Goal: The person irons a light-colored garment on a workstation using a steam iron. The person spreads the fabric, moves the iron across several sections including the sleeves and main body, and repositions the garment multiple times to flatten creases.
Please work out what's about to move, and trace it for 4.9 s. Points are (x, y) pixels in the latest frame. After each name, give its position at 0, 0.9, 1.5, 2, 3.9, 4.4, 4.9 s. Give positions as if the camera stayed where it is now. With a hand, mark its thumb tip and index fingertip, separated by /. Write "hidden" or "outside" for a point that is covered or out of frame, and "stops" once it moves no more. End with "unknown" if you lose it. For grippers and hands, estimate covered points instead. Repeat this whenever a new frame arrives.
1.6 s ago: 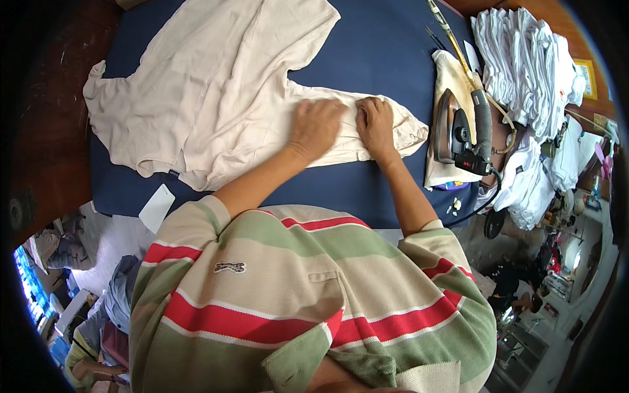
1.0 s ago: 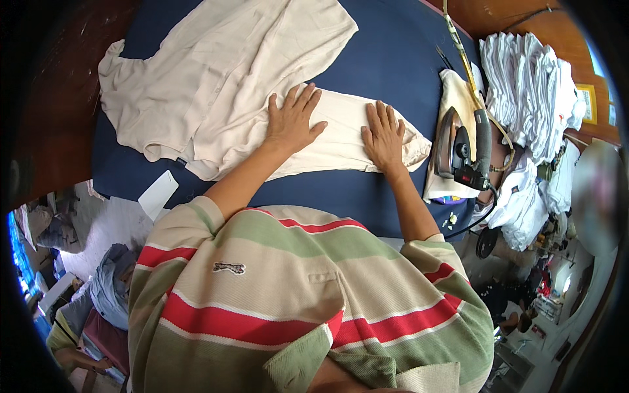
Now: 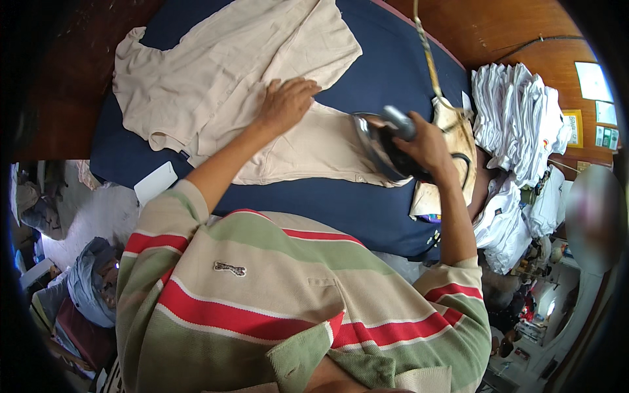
steam iron: (388, 147) (343, 127) (332, 136) (314, 167) (344, 149) (342, 146) (325, 171)
left hand: (310, 101)/(318, 89) (299, 94)/(301, 87) (296, 189)/(310, 179) (239, 170)/(222, 144) (329, 194)/(336, 183) (321, 195)/(327, 191) (247, 182)/(248, 176)
right hand: (397, 139)/(406, 116) (334, 103)/(357, 106) (321, 120)/(341, 109) (316, 165)/(319, 141) (338, 134)/(344, 114) (331, 134)/(341, 112) (316, 168)/(317, 146)

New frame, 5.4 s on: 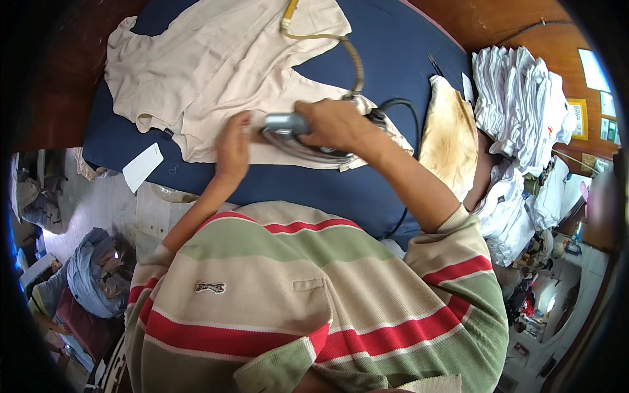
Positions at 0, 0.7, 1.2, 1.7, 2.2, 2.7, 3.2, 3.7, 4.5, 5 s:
cream long-sleeved blouse: (221, 74) (221, 74) (221, 74) (221, 74) (221, 74) (221, 74) (221, 74) (221, 74) (221, 74) (231, 86)
steam iron: (307, 138) (333, 109) (351, 86) (344, 104) (337, 105) (334, 117) (271, 144) (330, 128) (453, 133) (458, 160)
left hand: (246, 132)/(246, 114) (268, 145)/(266, 117) unknown
right hand: (305, 135)/(308, 116) (337, 110)/(336, 93) (349, 79)/(349, 64) (350, 98)/(343, 82) (339, 97)/(338, 80) (342, 110)/(342, 92) (286, 139)/(277, 121) (348, 120)/(340, 100) (458, 106)/(462, 102) (377, 68)/(377, 50)

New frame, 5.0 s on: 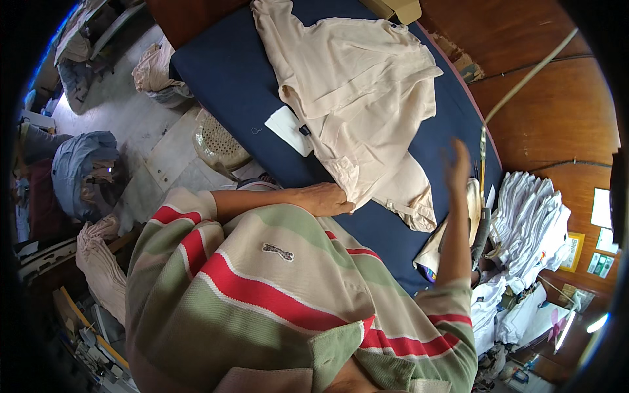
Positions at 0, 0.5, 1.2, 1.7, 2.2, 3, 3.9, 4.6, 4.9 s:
cream long-sleeved blouse: (354, 103) (353, 90) (322, 81) (326, 78) (349, 41) outside (305, 117) (307, 105) (312, 104)
steam iron: (480, 239) (480, 239) (480, 239) (480, 239) (480, 239) (480, 239) (461, 258) (428, 183) (420, 164)
left hand: (351, 206)/(334, 212) (305, 154)/(292, 160) (239, 108)/(246, 91) (331, 142)/(337, 138) (365, 1)/outside unknown
right hand: (442, 152)/(449, 139) (319, 58)/(306, 55) (377, 166)/(382, 154) (366, 142)/(371, 142) (378, 75)/(384, 72) (383, 43)/(389, 28) (471, 240)/(478, 236) (421, 168)/(434, 169) (405, 149)/(414, 155)

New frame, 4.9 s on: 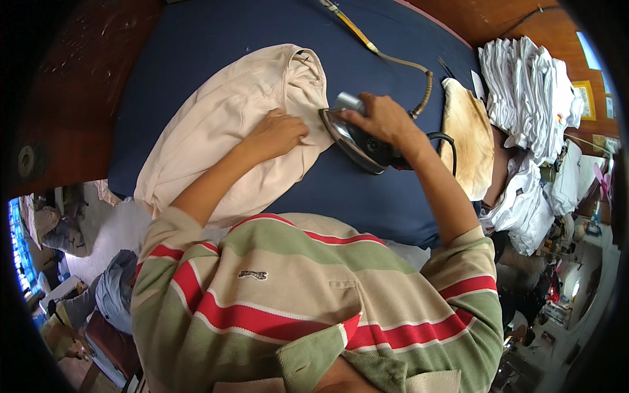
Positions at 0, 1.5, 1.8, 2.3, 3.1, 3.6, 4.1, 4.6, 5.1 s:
cream long-sleeved blouse: (236, 128) (269, 135) (265, 137) (262, 135) (243, 133) (209, 107) (126, 106) (241, 125) (241, 122)
steam iron: (362, 138) (351, 103) (363, 143) (460, 150) (498, 169) (498, 169) (498, 169) (462, 144) (423, 143)
left hand: (296, 139)/(300, 134) (302, 54)/(302, 50) (300, 53)/(301, 49) (308, 43)/(308, 40) (267, 18)/outside (120, 95)/(125, 76) unknown
right hand: (348, 111)/(364, 105) (339, 80)/(354, 81) (353, 132)/(368, 125) (467, 117)/(479, 116) outside outside (220, 92)/(203, 63) (475, 130)/(495, 125) (428, 126)/(441, 114)

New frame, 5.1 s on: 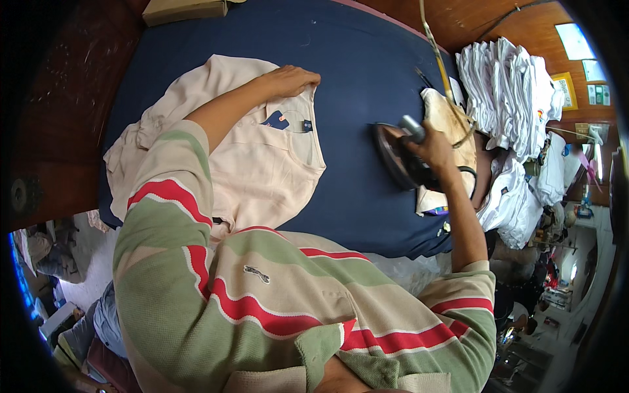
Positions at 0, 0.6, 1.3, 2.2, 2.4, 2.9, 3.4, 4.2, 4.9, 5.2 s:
cream long-sleeved blouse: (226, 147) (239, 148) (237, 146) (241, 147) (228, 143) (222, 145) (210, 153) (215, 174) (138, 181) (198, 108)
steam iron: (405, 155) (340, 131) (340, 116) (345, 156) (405, 164) (452, 158) stops
left hand: (310, 86)/(312, 86) (314, 79)/(313, 75) (308, 59)/(311, 56) (304, 62)/(308, 60) (302, 57)/(306, 51) (294, 51)/(296, 44) (250, 86)/(251, 79) (143, 107)/(146, 103) unknown
right hand: (409, 140)/(421, 126) (330, 96)/(348, 98) (329, 77)/(345, 80) (335, 134)/(352, 127) (413, 128)/(425, 125) (441, 111)/(457, 101) (309, 67)/(302, 58) (279, 89)/(266, 77) (159, 204)/(136, 184) (273, 125)/(256, 90)

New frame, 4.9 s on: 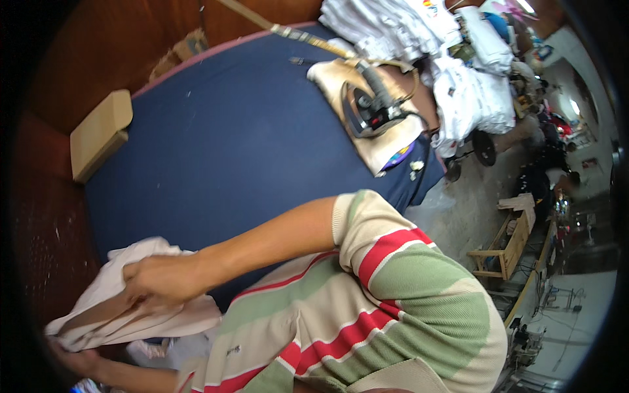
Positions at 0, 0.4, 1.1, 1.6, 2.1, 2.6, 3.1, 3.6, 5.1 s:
cream long-sleeved blouse: (143, 305) (136, 236) (199, 228) (203, 233) (200, 231) (201, 233) (205, 233) (200, 233) (160, 279)
steam iron: (371, 106) (371, 106) (372, 105) (265, 190) (242, 172) (235, 165) (255, 197) (235, 169) (347, 120)
right hand: (152, 311)/(132, 307) (184, 212)/(158, 199) (357, 79)/(368, 78) (257, 179)/(257, 156) (218, 152)/(237, 144) (212, 139)/(229, 131) (244, 191)/(253, 175) (220, 147)/(231, 134) (205, 198)/(194, 191)

